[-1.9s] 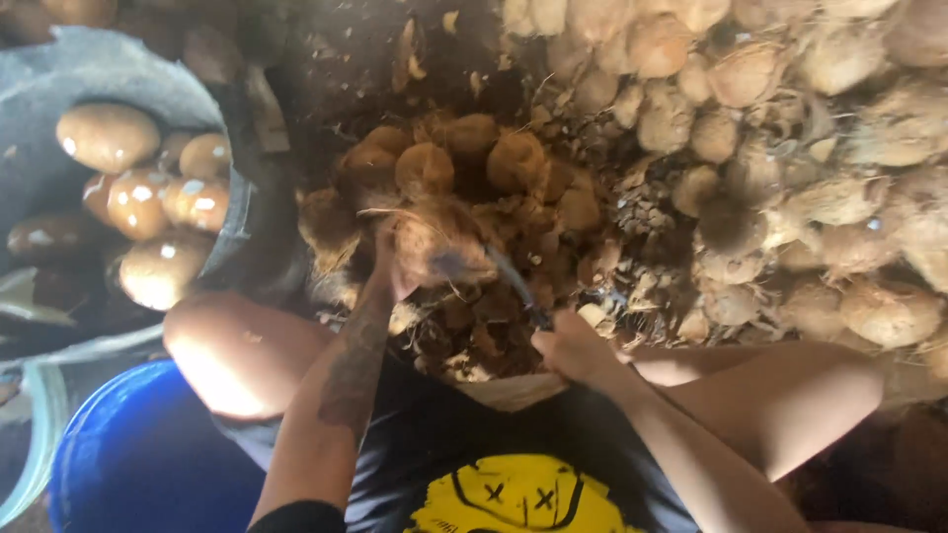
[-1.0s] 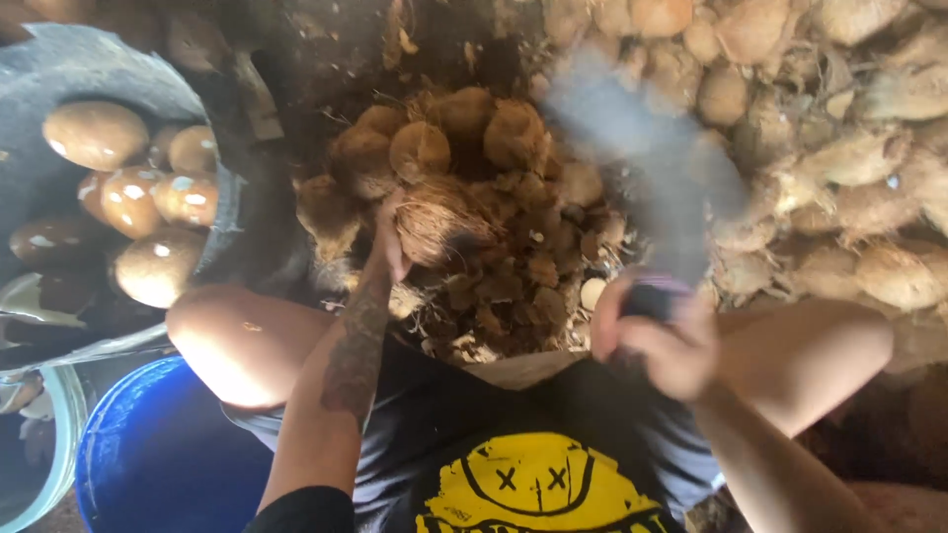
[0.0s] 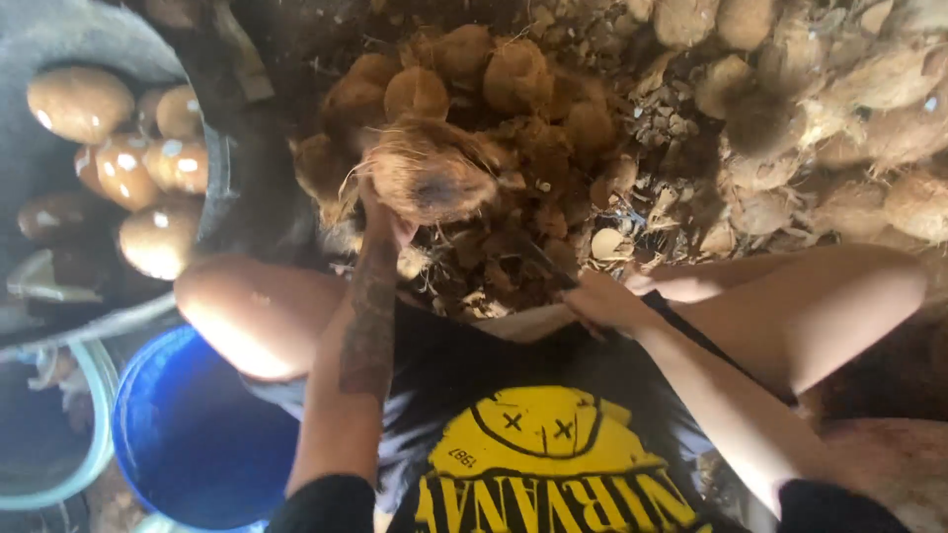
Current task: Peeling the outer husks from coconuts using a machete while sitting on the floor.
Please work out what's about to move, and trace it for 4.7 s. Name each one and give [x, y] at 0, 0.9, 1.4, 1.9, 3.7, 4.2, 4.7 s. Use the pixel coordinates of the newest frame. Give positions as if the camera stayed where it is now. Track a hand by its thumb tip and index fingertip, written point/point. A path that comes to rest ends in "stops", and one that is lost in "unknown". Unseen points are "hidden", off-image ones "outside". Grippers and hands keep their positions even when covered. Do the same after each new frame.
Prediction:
fibrous brown coconut: [430, 175] [473, 229] [484, 260] [467, 254] [560, 198] [466, 240] [502, 235]
machete with dark handle: [545, 262] [543, 156] [556, 179] stops
strip of coconut husk: hidden hidden hidden hidden [666, 85] [723, 170] hidden
left hand: [383, 163]/[413, 168] [426, 177]/[466, 191] [456, 212]/[491, 202] [466, 240]/[479, 194] [488, 212]/[504, 201] [411, 228]/[427, 215] [466, 177]/[499, 185]
right hand: [555, 301]/[566, 317] [551, 202]/[564, 177] [458, 267]/[488, 239] [440, 224]/[466, 252] [877, 21]/[839, 2] [834, 182]/[812, 174] [632, 156]/[638, 140]

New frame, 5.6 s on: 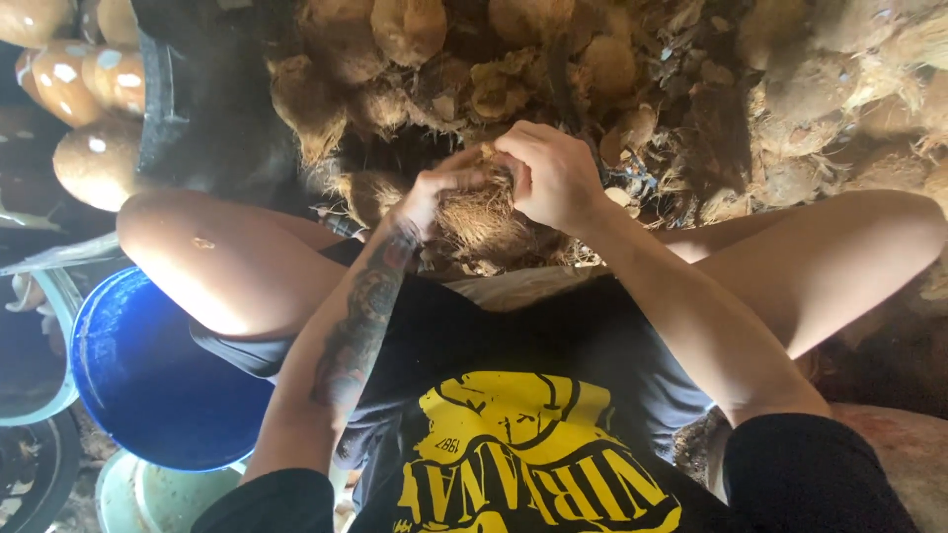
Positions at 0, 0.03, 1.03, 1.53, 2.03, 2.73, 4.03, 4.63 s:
fibrous brown coconut: [481, 212] [482, 210] [519, 199] [520, 194] [516, 171] [494, 198] [504, 206] [472, 108]
left hand: [481, 172]/[484, 148] [484, 175]/[487, 147] [513, 193]/[526, 141] [502, 208]/[529, 135] [473, 161]/[483, 141] [497, 139]/[528, 133] [471, 152]/[533, 115] [436, 69]/[412, 54]
right hand: [513, 156]/[503, 163] [514, 150]/[505, 158] [538, 187]/[527, 139] [634, 102]/[639, 83] [678, 123]/[681, 134] [507, 97]/[487, 126] unknown

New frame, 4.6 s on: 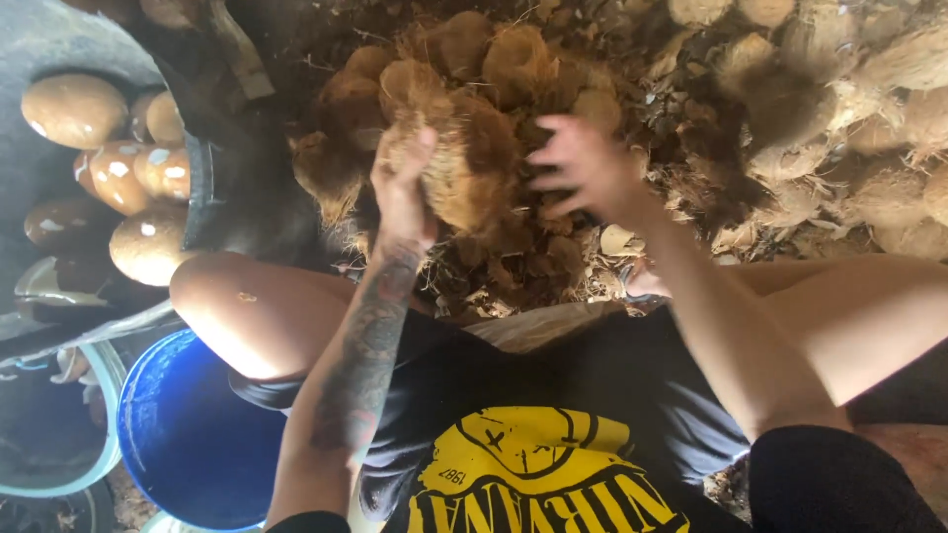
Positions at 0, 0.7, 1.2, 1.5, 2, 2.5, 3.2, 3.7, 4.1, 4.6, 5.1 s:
fibrous brown coconut: [467, 163] [462, 173] [443, 185] [439, 178] [455, 170] [455, 163] [454, 178] [466, 169] [458, 186] [463, 172] [456, 173]
machete with dark handle: [542, 148] [547, 134] [551, 115] [730, 180] [502, 240] [799, 515] outside [650, 246] [529, 258] [533, 248] [571, 130]
left hand: [430, 134]/[408, 120] [399, 146]/[433, 147] [388, 154]/[401, 156] [391, 163]/[401, 144] [388, 158]/[401, 148] [391, 160]/[415, 152] [393, 180]/[404, 188] [421, 146]/[405, 171] [408, 156]/[432, 155] [402, 156]/[425, 152] [377, 148]/[427, 135]
right hand: [545, 138]/[543, 112] [572, 184]/[594, 149] [552, 163]/[556, 163] [608, 196]/[611, 221] [545, 305]/[558, 324] [590, 352]/[581, 363] [598, 307]/[603, 308] [595, 327]/[599, 329] [559, 292]/[564, 309] [552, 288]/[562, 294] [569, 193]/[582, 180]

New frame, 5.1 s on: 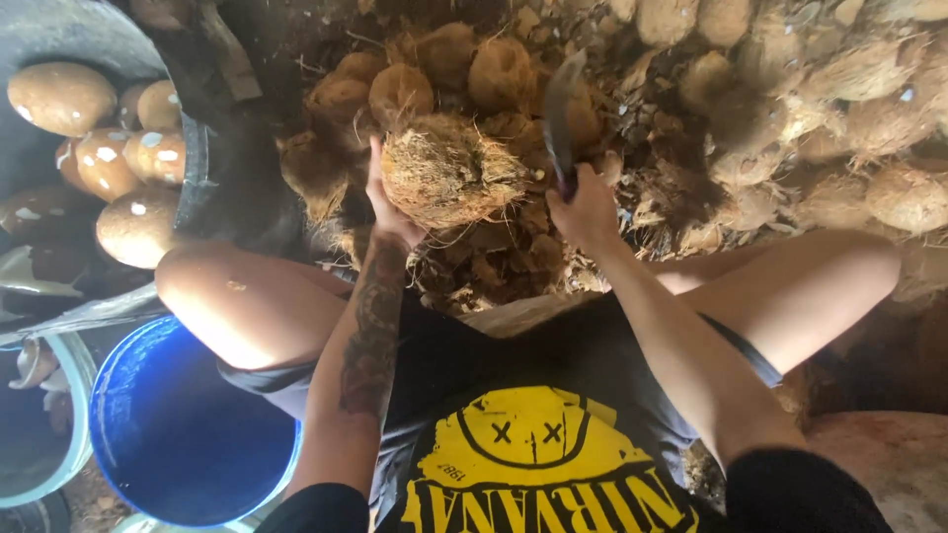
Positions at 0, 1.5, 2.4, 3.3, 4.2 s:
fibrous brown coconut: [449, 175] [466, 171] [469, 203] [486, 229] [496, 243]
strip of coconut husk: hidden hidden [508, 158] [506, 94] [707, 61]
left hand: [376, 145]/[422, 139] [438, 120]/[477, 120] [472, 143]/[486, 144] [494, 190]/[529, 140] [470, 218]/[499, 182]
right hand: [554, 197]/[566, 186] [609, 46]/[553, 136] [531, 117]/[517, 190] outside/[556, 69] outside

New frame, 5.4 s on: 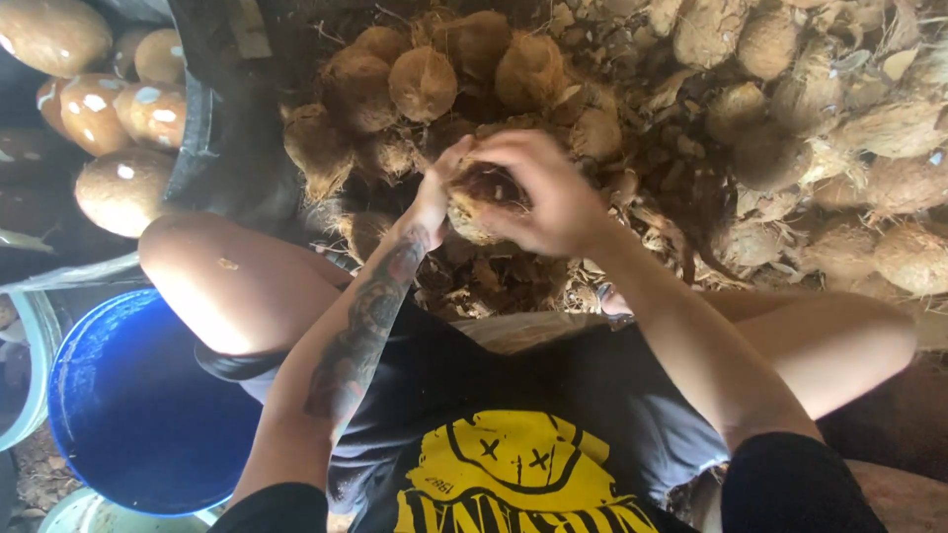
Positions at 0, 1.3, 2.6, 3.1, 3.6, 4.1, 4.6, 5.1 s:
fibrous brown coconut: [489, 200] [537, 211] [513, 235] [489, 217] [482, 207] [497, 225] stops
left hand: [461, 135]/[482, 138] [523, 181]/[561, 152] [499, 195]/[511, 194] [466, 177]/[490, 176] [456, 166]/[480, 165] [499, 183]/[502, 185] [486, 176]/[504, 175] [482, 190]/[506, 177]
right hand: [483, 200]/[482, 160] outside/[675, 67] [606, 150]/[603, 143] [719, 211]/[757, 189] [599, 183]/[597, 173] [498, 218]/[504, 211] [607, 148]/[612, 158] [555, 180]/[556, 185]

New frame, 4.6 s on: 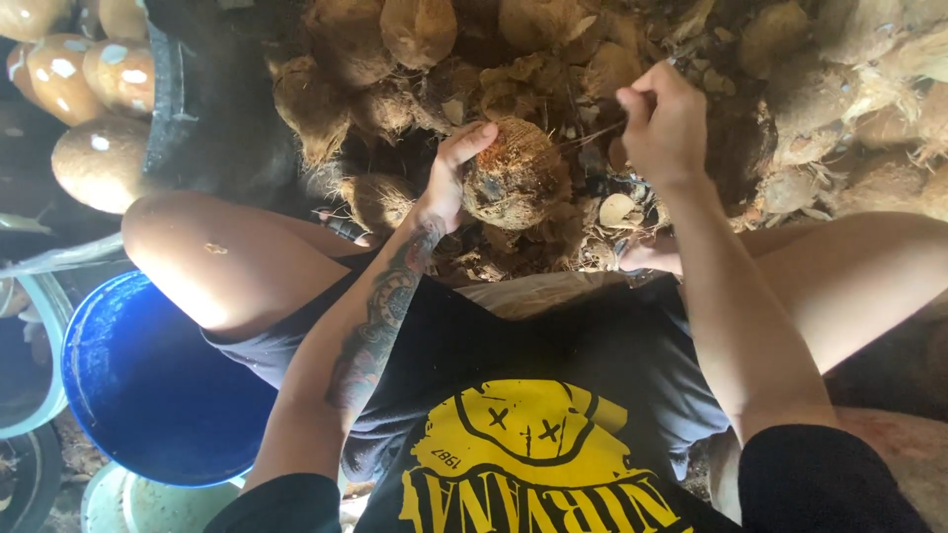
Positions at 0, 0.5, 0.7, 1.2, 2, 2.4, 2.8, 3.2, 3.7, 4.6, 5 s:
fibrous brown coconut: [512, 175] [512, 183] [498, 171] [505, 174] [500, 176] [496, 174] [501, 156] [496, 161] [506, 177] [468, 139] [458, 153]
machete with dark handle: [578, 133] [578, 133] [578, 133] [578, 133] [578, 133] [578, 133] [578, 133] [578, 133] [578, 133] [568, 126] [575, 98]
left hand: [489, 127]/[510, 125] [486, 144]/[512, 128] [469, 132]/[495, 120] [488, 139]/[506, 131] [463, 137]/[488, 133] [465, 135]/[481, 127] [480, 122]/[505, 120] [474, 125]/[493, 118] [474, 117]/[495, 116] [403, 111]/[455, 103] [404, 116]/[452, 108]
right hand: [625, 87]/[630, 99] [567, 127]/[568, 133] [616, 102]/[619, 106] [552, 127]/[555, 135] [581, 120]/[584, 127] [581, 122]/[590, 127] [508, 173]/[525, 146] [576, 137]/[572, 142] [536, 139]/[511, 125] [566, 170]/[590, 150] [559, 147]/[561, 145]

